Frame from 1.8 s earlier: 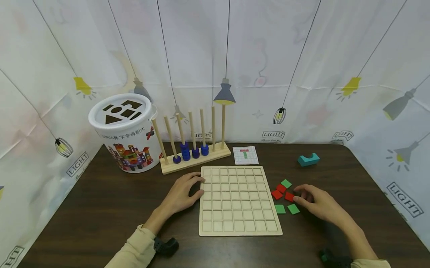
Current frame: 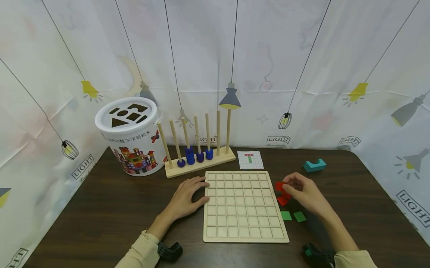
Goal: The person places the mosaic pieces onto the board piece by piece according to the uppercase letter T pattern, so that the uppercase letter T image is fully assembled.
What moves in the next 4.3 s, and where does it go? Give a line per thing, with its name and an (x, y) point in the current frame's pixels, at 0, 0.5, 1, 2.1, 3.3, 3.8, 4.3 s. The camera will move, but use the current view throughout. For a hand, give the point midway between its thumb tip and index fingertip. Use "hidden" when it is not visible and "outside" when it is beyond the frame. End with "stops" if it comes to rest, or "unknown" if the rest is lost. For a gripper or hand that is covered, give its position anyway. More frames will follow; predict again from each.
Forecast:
red square mosaic tile: (280, 186) (272, 183) (263, 182) (244, 180) (232, 182) stops
right hand: (288, 182) (281, 180) (272, 179) (253, 176) (240, 178) stops

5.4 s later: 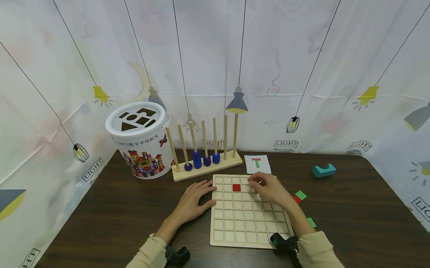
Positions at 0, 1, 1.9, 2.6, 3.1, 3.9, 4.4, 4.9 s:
red square mosaic tile: (292, 206) (292, 206) (292, 206) (292, 207) (291, 206) (292, 203) (288, 199) (281, 193)
right hand: (255, 181) (290, 189) (294, 203) (294, 205) (294, 205) (296, 200) (293, 194) (288, 187)

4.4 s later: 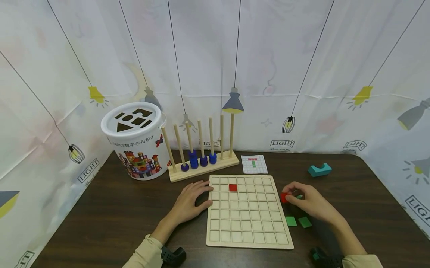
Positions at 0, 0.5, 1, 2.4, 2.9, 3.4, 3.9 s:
red square mosaic tile: (284, 198) (277, 192) (269, 190) (251, 187) (247, 188) (244, 187) (243, 187)
right hand: (289, 193) (283, 187) (276, 185) (259, 183) (255, 182) stops

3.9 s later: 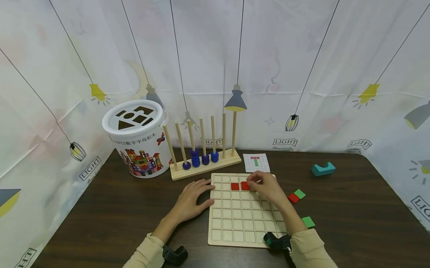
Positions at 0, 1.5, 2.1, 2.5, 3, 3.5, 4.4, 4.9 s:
right hand: (254, 180) (252, 182) (256, 179) (262, 178) (267, 176) (286, 187) (295, 196) (299, 196)

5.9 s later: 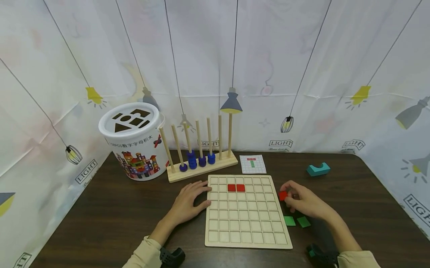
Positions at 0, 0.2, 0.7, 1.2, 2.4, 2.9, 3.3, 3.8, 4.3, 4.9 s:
red square mosaic tile: (283, 196) (281, 195) (276, 191) (272, 189) (260, 187) (254, 186) (252, 187) stops
right hand: (287, 192) (285, 190) (282, 187) (278, 185) (267, 183) (262, 181) (260, 182) stops

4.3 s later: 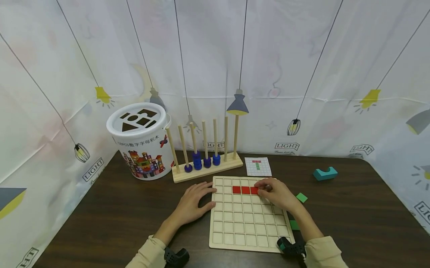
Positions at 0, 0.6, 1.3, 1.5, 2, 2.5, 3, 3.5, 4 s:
right hand: (262, 187) (263, 187) (264, 186) (264, 186) (274, 192) (285, 199) (294, 206) (301, 212) (307, 219)

